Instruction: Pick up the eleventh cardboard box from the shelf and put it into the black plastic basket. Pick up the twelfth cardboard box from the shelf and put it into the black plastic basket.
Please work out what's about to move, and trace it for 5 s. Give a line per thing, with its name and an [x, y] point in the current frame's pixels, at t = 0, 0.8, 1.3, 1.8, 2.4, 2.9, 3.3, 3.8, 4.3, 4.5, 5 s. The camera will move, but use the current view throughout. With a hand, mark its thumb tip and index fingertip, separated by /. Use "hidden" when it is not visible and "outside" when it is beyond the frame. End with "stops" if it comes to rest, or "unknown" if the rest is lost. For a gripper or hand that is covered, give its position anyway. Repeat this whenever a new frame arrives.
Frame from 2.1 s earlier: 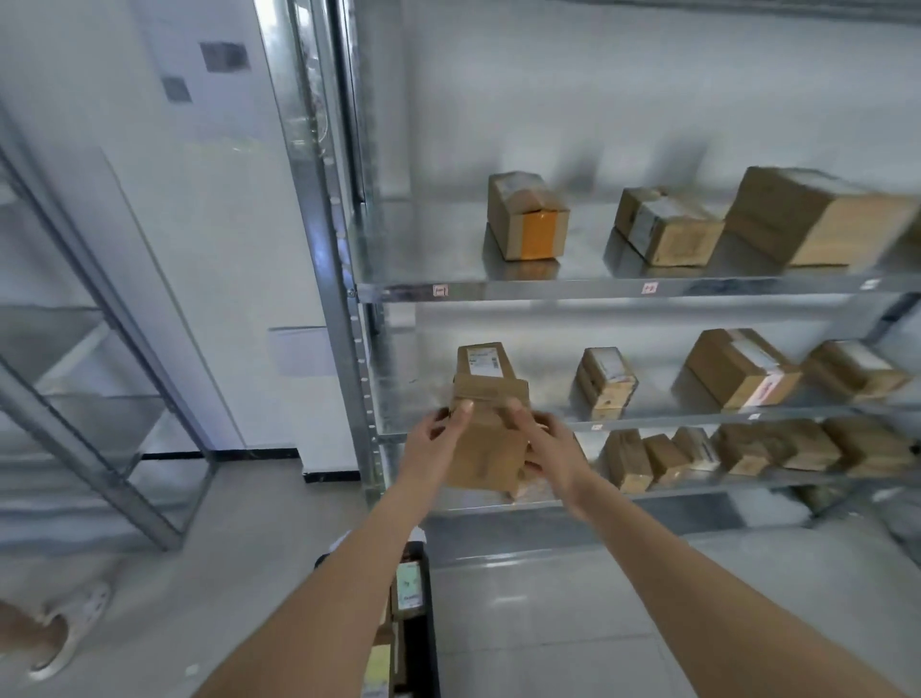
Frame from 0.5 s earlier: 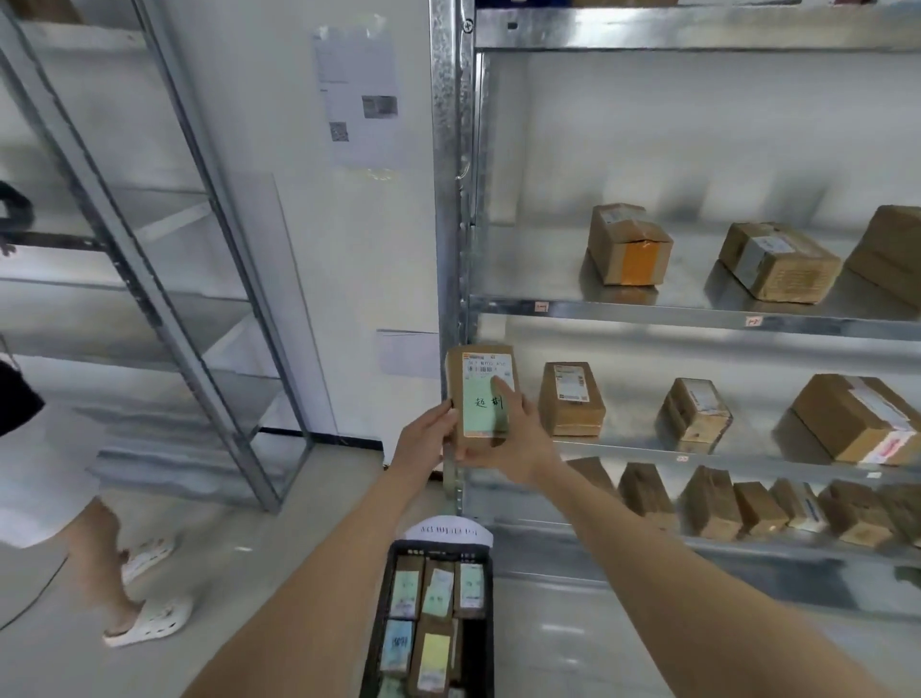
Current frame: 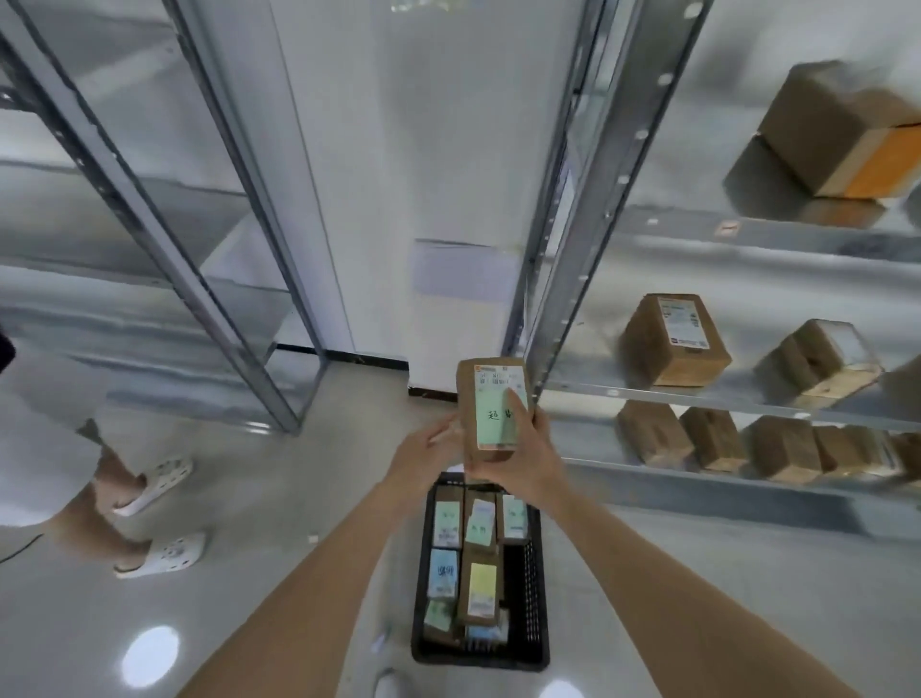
cardboard box with green handwritten note: [494, 413] [512, 542] [516, 569] [513, 569] [514, 578] [514, 568] [519, 562] stops
left hand: [465, 431]/[464, 411] [430, 546]/[426, 535] [469, 561]/[465, 550] [476, 569]/[470, 563] [470, 579]/[468, 571] [471, 575]/[468, 565] [505, 516]/[500, 498] [594, 489]/[584, 450] [686, 479]/[664, 446] [693, 479]/[671, 449] [675, 457]/[660, 434]
right hand: [465, 475]/[511, 390] [486, 564]/[519, 522] [495, 591]/[522, 548] [488, 591]/[519, 553] [500, 585]/[513, 561] [505, 579]/[514, 557] [555, 531]/[564, 505] [647, 505]/[660, 465] [729, 496]/[729, 465] [724, 480]/[720, 454] [682, 446]/[683, 425]

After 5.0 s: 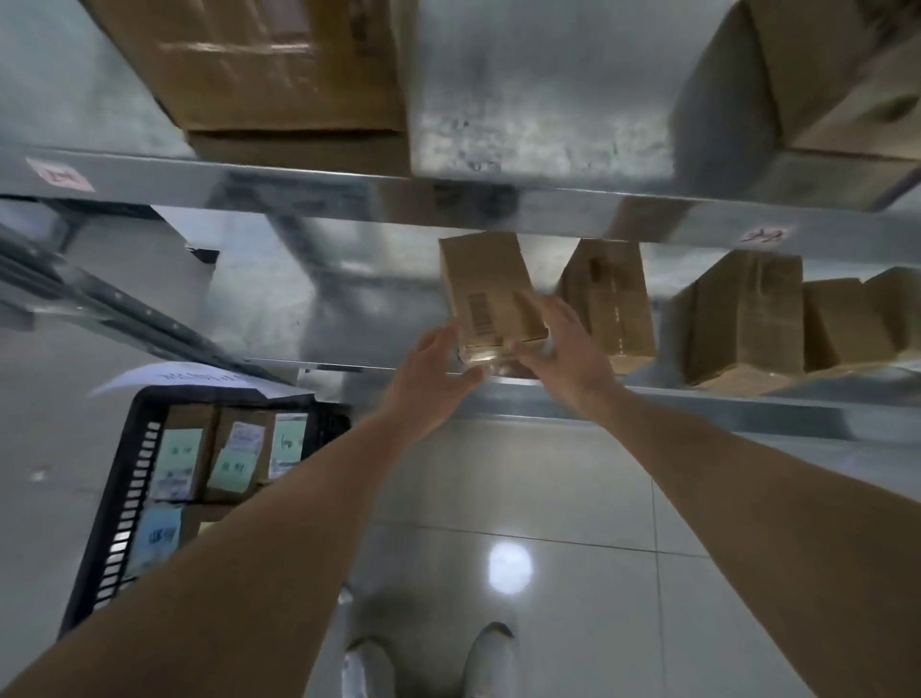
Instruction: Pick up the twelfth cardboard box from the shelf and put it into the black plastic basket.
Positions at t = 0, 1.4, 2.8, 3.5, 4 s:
cardboard box with white printed label: [492, 298] [486, 314] [459, 365] [476, 321] [474, 306]
left hand: [481, 363]/[464, 313] [473, 308]/[455, 333] [425, 457]/[408, 349] [461, 375]/[448, 309] [464, 346]/[446, 280]
right hand: [504, 339]/[520, 292] [518, 296]/[522, 321] [466, 453]/[493, 351] [481, 376]/[496, 314] [480, 347]/[492, 285]

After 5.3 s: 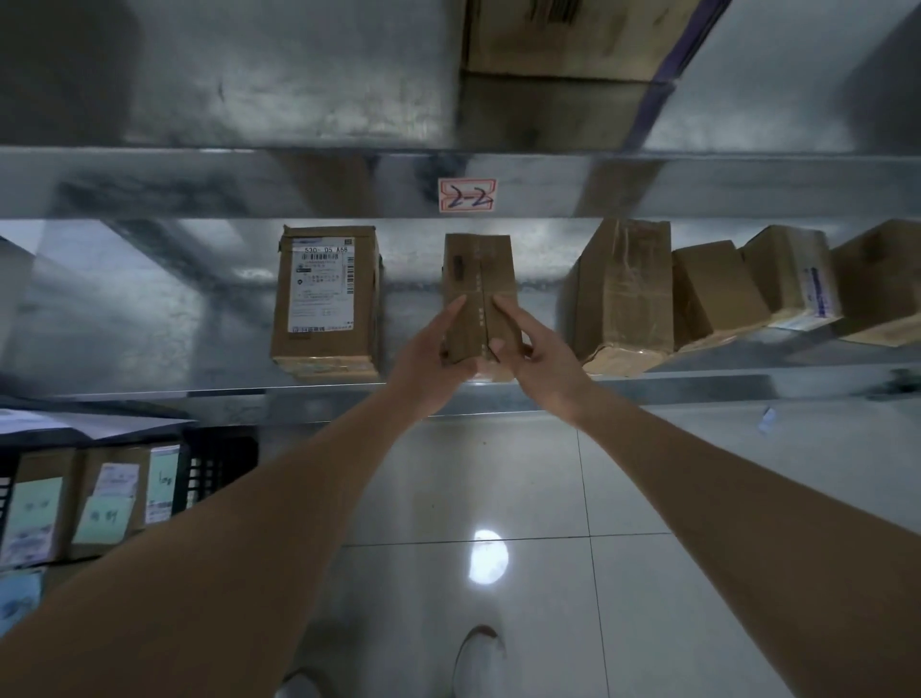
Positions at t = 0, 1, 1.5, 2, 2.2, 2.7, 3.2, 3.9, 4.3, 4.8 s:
cardboard box with blue handwritten note: [479, 302] outside hidden hidden hidden hidden hidden hidden outside outside
right hand: [494, 343]/[497, 301] outside/[585, 649] unknown

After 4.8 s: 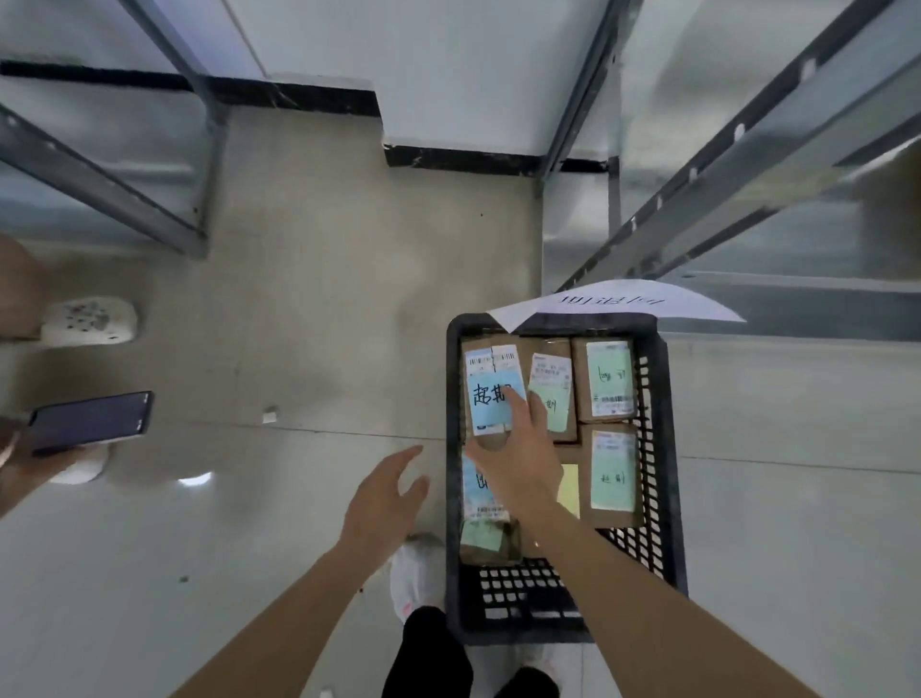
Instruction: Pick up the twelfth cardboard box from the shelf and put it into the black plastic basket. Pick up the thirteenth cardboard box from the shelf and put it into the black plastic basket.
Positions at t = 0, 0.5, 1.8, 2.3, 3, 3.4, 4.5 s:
cardboard box with blue handwritten note: [494, 396] [488, 381] hidden hidden hidden [528, 388] [528, 388]
right hand: [469, 438]/[502, 386] [462, 425]/[496, 359] unknown

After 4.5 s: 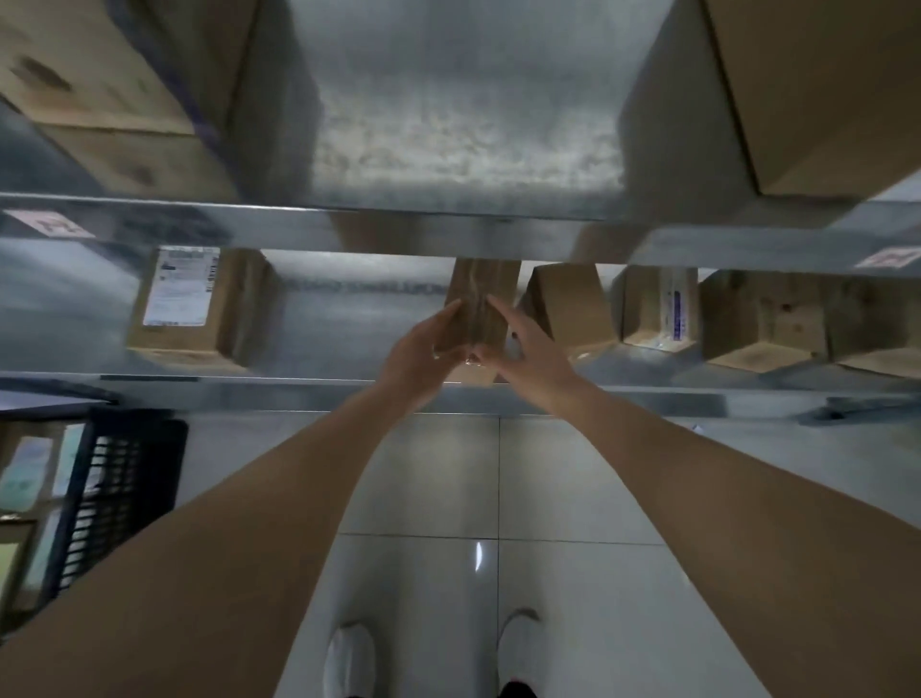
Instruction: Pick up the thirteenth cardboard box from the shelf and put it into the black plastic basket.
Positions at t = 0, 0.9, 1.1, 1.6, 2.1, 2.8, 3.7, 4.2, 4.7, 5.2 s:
long taped cardboard box with scribbled white label: [479, 317] [498, 441] [505, 498] hidden hidden hidden [401, 427] [436, 337] [431, 310] [426, 306]
left hand: [470, 346]/[455, 298] [499, 560]/[450, 429] [497, 566]/[455, 429] unknown
right hand: [472, 345]/[489, 294] [492, 537]/[511, 425] [502, 618]/[538, 472] unknown

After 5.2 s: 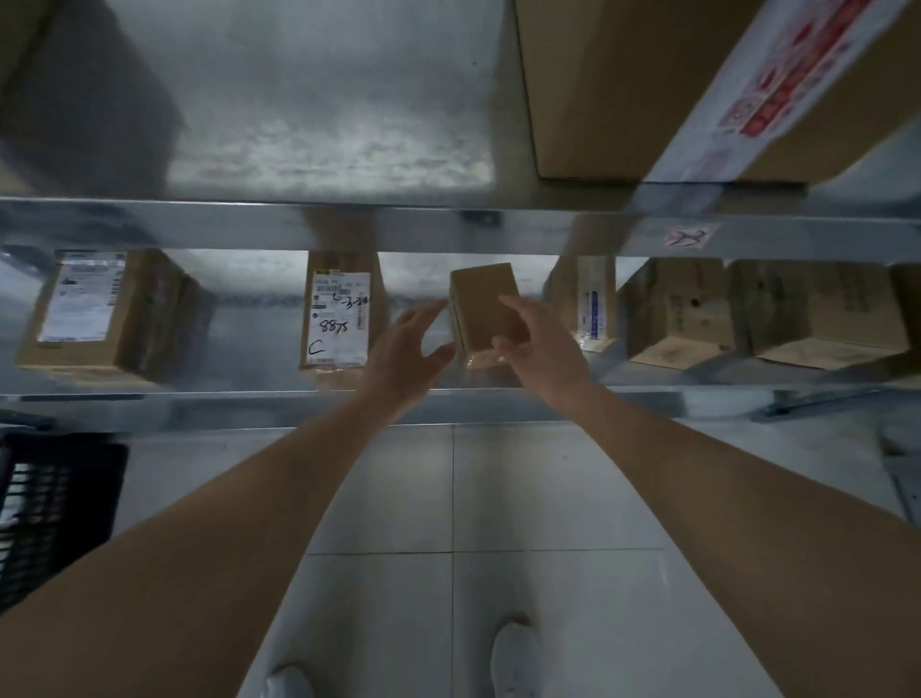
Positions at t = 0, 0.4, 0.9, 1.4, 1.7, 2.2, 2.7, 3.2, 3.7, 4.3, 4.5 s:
small cardboard box with pale green note: [486, 312] [486, 307] [476, 350] [490, 476] hidden hidden hidden hidden hidden outside outside
left hand: [455, 343]/[443, 294] [492, 340]/[471, 292] [483, 407]/[431, 317] [471, 602]/[425, 556] unknown
right hand: [493, 336]/[501, 296] [507, 328]/[510, 284] [496, 399]/[511, 306] [508, 607]/[557, 475] unknown

